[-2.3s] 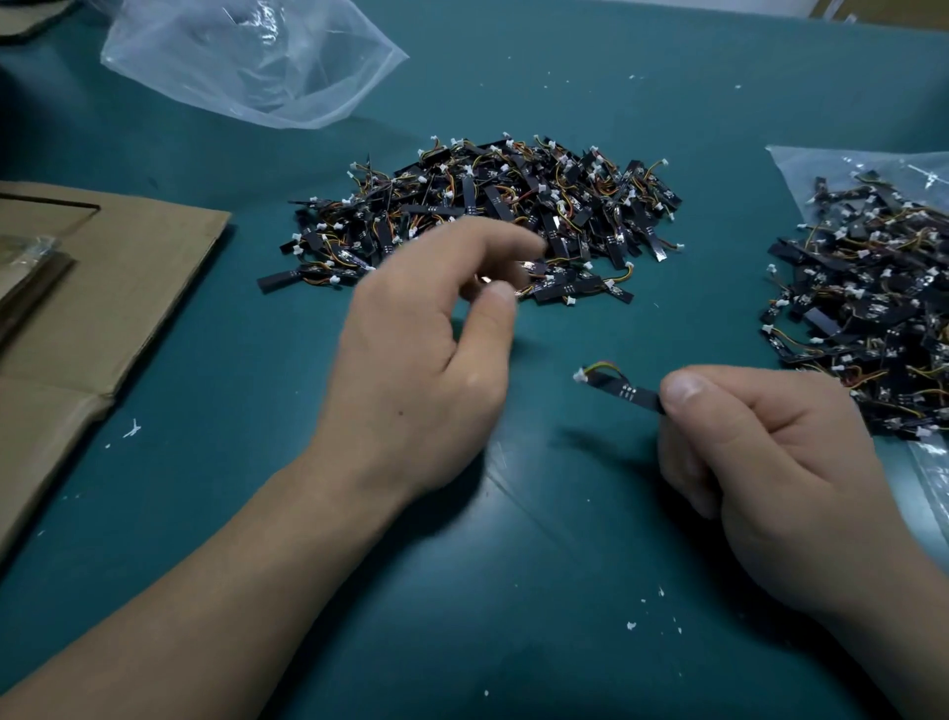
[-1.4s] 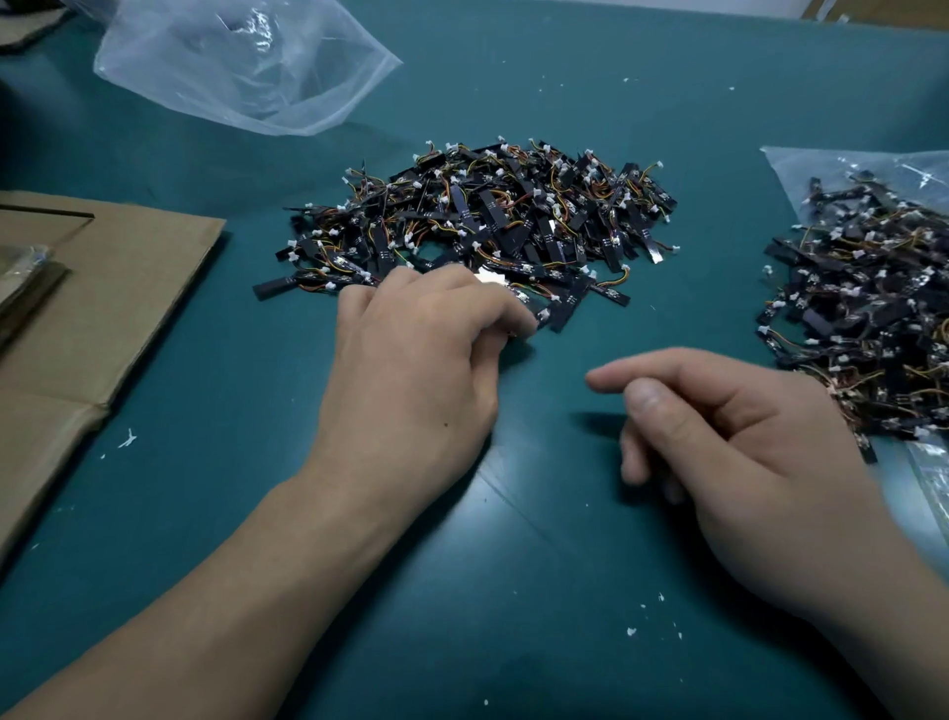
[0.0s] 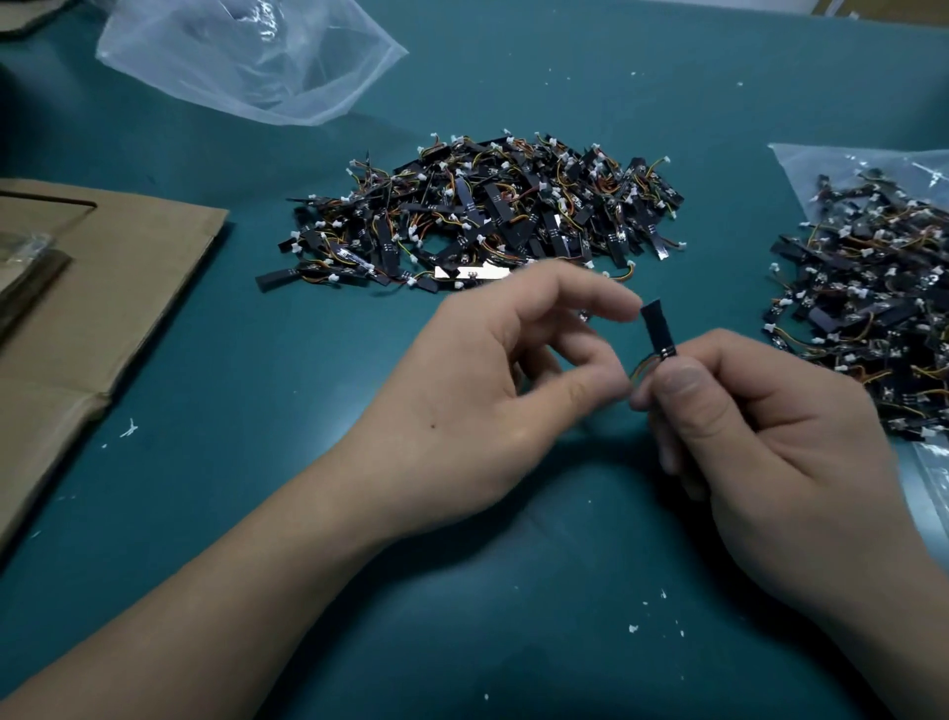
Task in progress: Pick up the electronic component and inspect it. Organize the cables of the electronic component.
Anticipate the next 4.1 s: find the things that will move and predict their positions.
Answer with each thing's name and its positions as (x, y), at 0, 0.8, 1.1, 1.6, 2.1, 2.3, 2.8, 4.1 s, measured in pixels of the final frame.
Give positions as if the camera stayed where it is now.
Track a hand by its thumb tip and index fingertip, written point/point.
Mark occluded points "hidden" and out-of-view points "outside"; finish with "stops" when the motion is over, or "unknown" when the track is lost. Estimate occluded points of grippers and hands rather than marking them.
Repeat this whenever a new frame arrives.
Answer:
small black circuit strip with wires: (661, 341) (636, 407) (633, 399) (633, 407) (626, 397) (628, 396) (635, 404) (627, 405)
left hand: (616, 371)/(636, 322) (633, 379)/(622, 397) (624, 371)/(616, 391) (624, 386)/(613, 409) (624, 366)/(610, 388) (623, 367)/(607, 387) (622, 376)/(615, 390) (612, 386)/(605, 419)
right hand: (670, 362)/(644, 411) (642, 418)/(652, 471) (639, 413)/(647, 463) (643, 415)/(649, 477) (636, 404)/(623, 455) (638, 403)/(629, 455) (667, 380)/(624, 441) (638, 407)/(633, 451)

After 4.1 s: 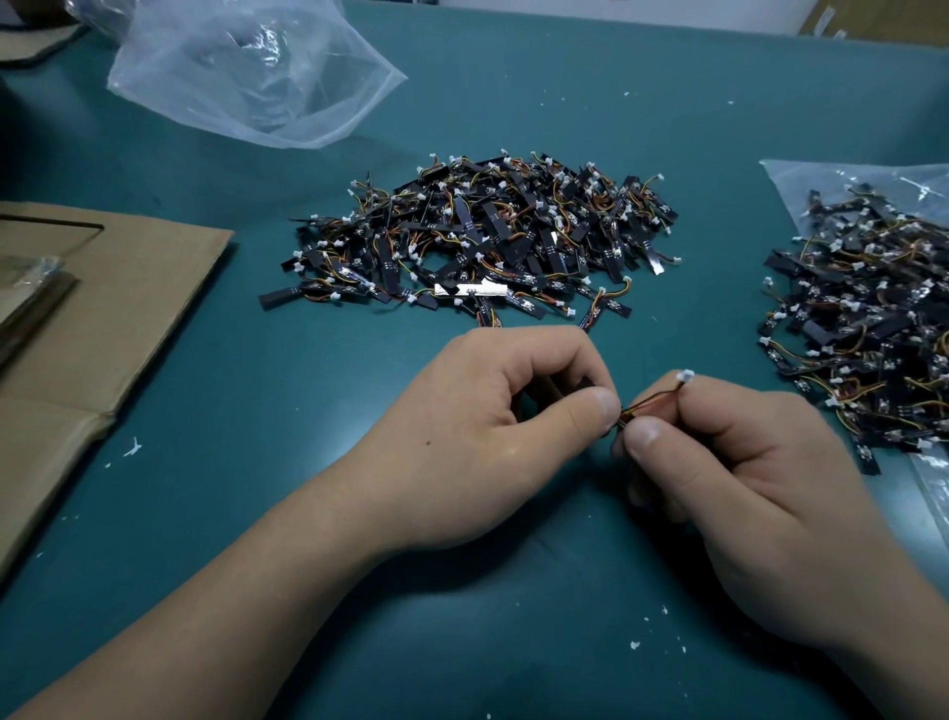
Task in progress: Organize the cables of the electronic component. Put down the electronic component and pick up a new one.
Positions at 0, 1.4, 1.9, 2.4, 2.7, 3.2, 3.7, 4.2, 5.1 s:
small black circuit strip with wires: (593, 315) (593, 315) (593, 315) (589, 322) (583, 395) (588, 419) (605, 400) (610, 401) (590, 398)
left hand: (609, 402)/(603, 434) (599, 400)/(590, 434) (557, 377)/(567, 354) (575, 394)/(577, 371) (560, 355)/(520, 398) (585, 381)/(565, 393) (583, 381)/(565, 409) (588, 386)/(572, 405) (562, 377)/(556, 403)
right hand: (635, 423)/(632, 466) (632, 442)/(663, 517) (598, 436)/(566, 419) (608, 432)/(579, 431) (635, 408)/(617, 392) (603, 429)/(591, 410) (631, 404)/(619, 408) (624, 404)/(626, 411) (600, 408)/(605, 416)

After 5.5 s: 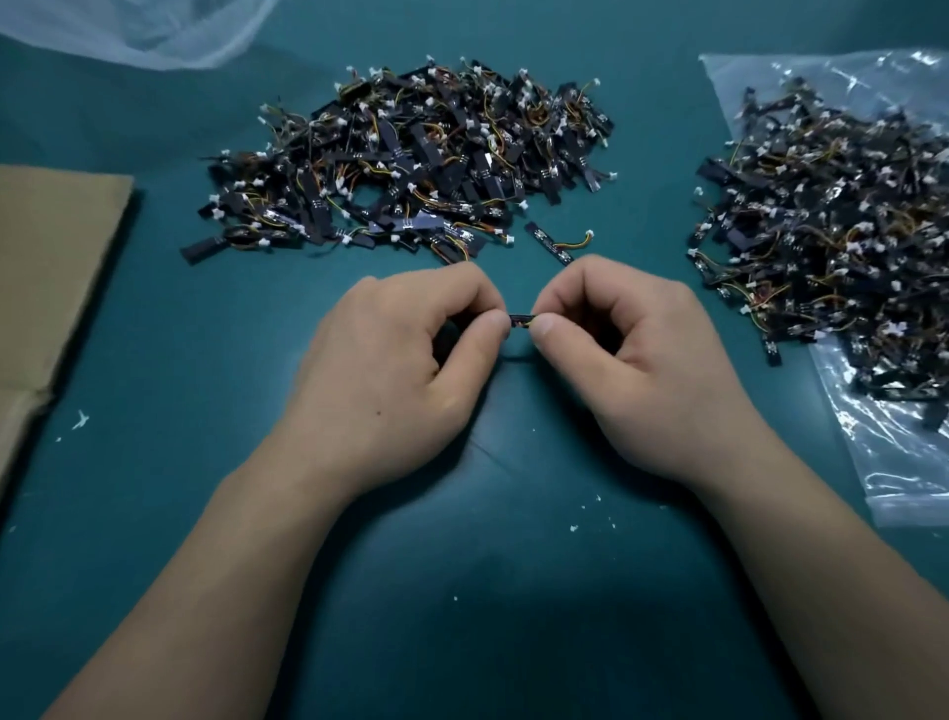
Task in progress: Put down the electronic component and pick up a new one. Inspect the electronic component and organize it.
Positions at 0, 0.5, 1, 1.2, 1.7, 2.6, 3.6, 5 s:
small black circuit strip with wires: (520, 319) (521, 320) (526, 306) (521, 297) (511, 310) (525, 333) (526, 333) hidden
small black circuit strip with wires: (550, 245) (550, 245) (550, 245) (550, 245) (550, 245) (550, 245) (550, 245) (519, 321)
left hand: (499, 312)/(494, 335) (502, 312)/(493, 337) (496, 301)/(485, 329) (489, 292)/(478, 329) (484, 297)/(475, 330) (498, 319)/(495, 348) (492, 311)/(486, 343) (499, 302)/(504, 299)
right hand: (536, 322)/(543, 338) (537, 324)/(542, 339) (547, 308)/(548, 297) (551, 299)/(563, 299) (517, 342)/(520, 342) (550, 330)/(558, 369) (552, 325)/(570, 387) (542, 317)/(525, 291)

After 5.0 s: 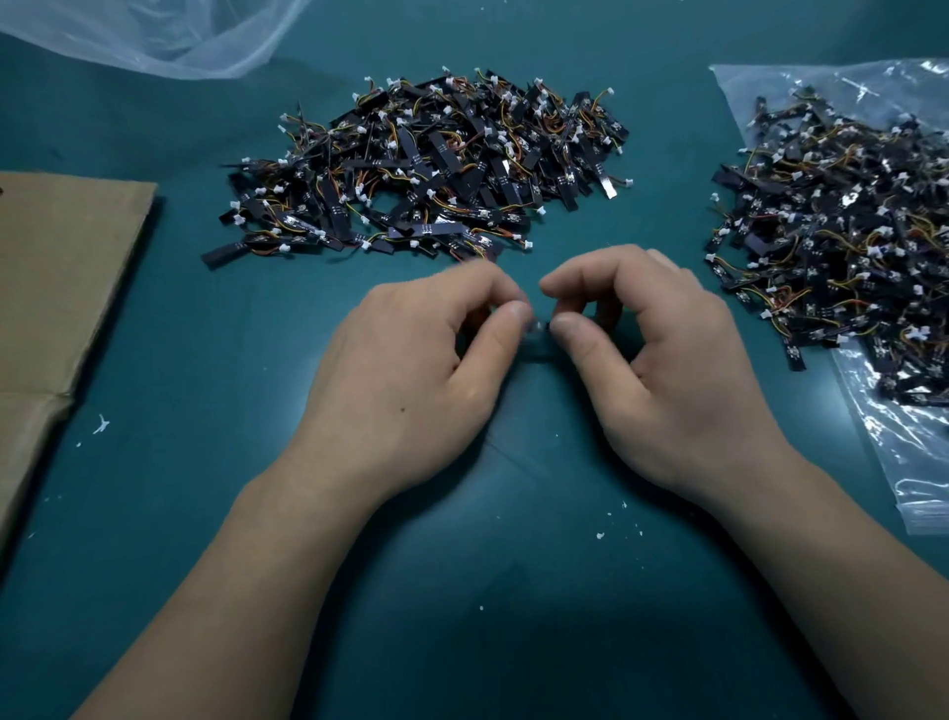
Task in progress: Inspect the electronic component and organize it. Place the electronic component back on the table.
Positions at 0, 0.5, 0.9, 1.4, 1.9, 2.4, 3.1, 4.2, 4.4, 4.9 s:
small black circuit strip with wires: (540, 325) (537, 328) (547, 340) (560, 319) (554, 333) (555, 333) (552, 334) (549, 342) (560, 335) hidden
left hand: (523, 305)/(526, 303) (514, 297)/(500, 337) (522, 307)/(513, 342) (532, 318)/(513, 350) (529, 329)/(510, 366) (529, 327)/(514, 365) (527, 328)/(511, 364) (524, 331)/(504, 367) (530, 324)/(509, 354) (494, 324)/(509, 276)
right hand: (563, 322)/(547, 295) (559, 305)/(585, 342) (563, 298)/(574, 346) (581, 309)/(573, 370) (576, 314)/(566, 373) (574, 315)/(568, 373) (570, 311)/(566, 371) (571, 325)/(566, 380) (587, 328)/(592, 396) (605, 279)/(584, 267)

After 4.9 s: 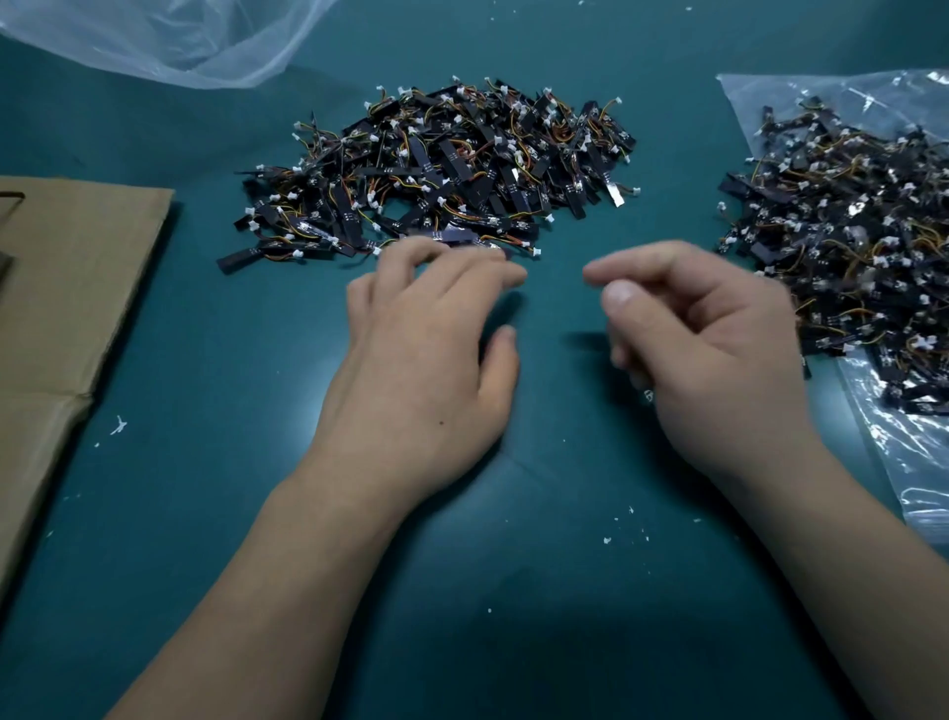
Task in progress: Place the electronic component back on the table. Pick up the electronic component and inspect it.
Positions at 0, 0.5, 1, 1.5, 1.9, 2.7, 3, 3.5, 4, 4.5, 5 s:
small black circuit strip with wires: hidden (515, 312) (535, 331) (548, 327) (552, 321) (555, 302) (567, 302) (559, 324) (558, 331) stops
left hand: (503, 330)/(518, 283) (491, 321)/(517, 274) (520, 319)/(520, 323) (531, 296)/(510, 333) (524, 301)/(510, 335) (520, 290)/(512, 321) (530, 292)/(524, 325) (533, 307)/(518, 349) (535, 313)/(521, 352) (537, 312)/(523, 352) (539, 325)/(524, 355)
right hand: (614, 288)/(593, 275) (574, 321)/(560, 319) (547, 339)/(531, 336) (565, 325)/(565, 352) (577, 311)/(576, 349) (582, 285)/(585, 342) (559, 311)/(579, 363) (583, 310)/(584, 361) (585, 315)/(585, 368) (588, 318)/(584, 367) (589, 322)/(587, 373)

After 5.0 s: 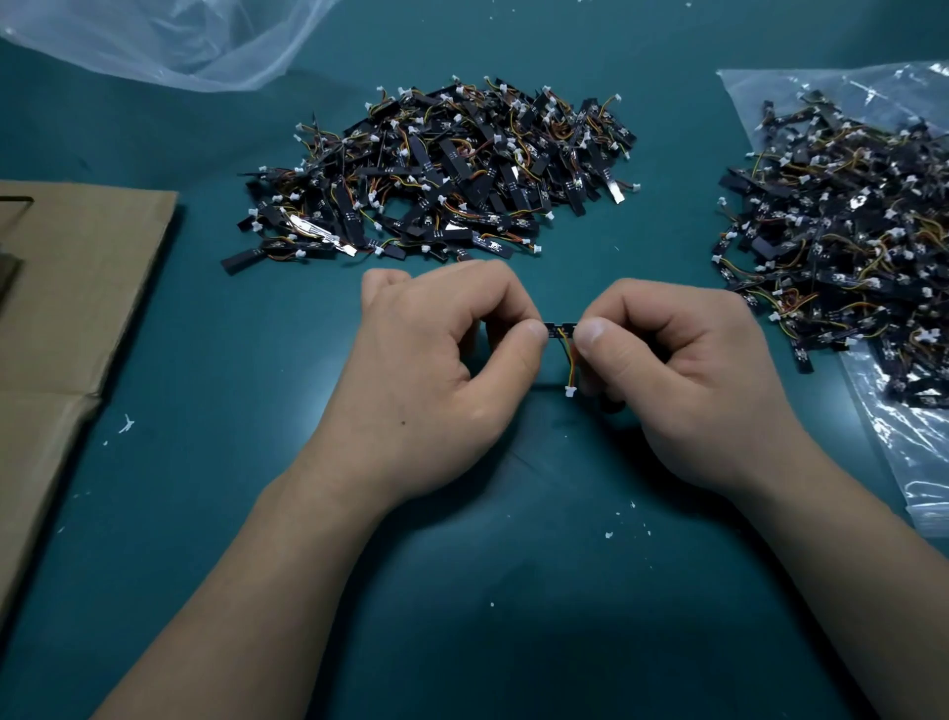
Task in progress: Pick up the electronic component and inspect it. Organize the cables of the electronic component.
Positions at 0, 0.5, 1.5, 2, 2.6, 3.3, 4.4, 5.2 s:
small black circuit strip with wires: (560, 330) (568, 346) (875, 39) hidden hidden hidden hidden hidden
small black circuit strip with wires: hidden hidden (420, 236) (569, 307) (571, 332) (581, 325) (562, 335) (561, 330)
left hand: (538, 321)/(524, 351) (523, 300)/(529, 331) (390, 246)/(406, 238) (533, 319)/(557, 321) (555, 292)/(541, 309) (562, 306)/(567, 306) (540, 324)/(548, 356) (536, 305)/(547, 343)
right hand: (588, 317)/(587, 368) (594, 328)/(622, 381) (694, 236)/(682, 177) (599, 298)/(560, 307) (571, 343)/(588, 361) (594, 296)/(580, 361) (577, 335)/(586, 388) (579, 331)/(584, 383)

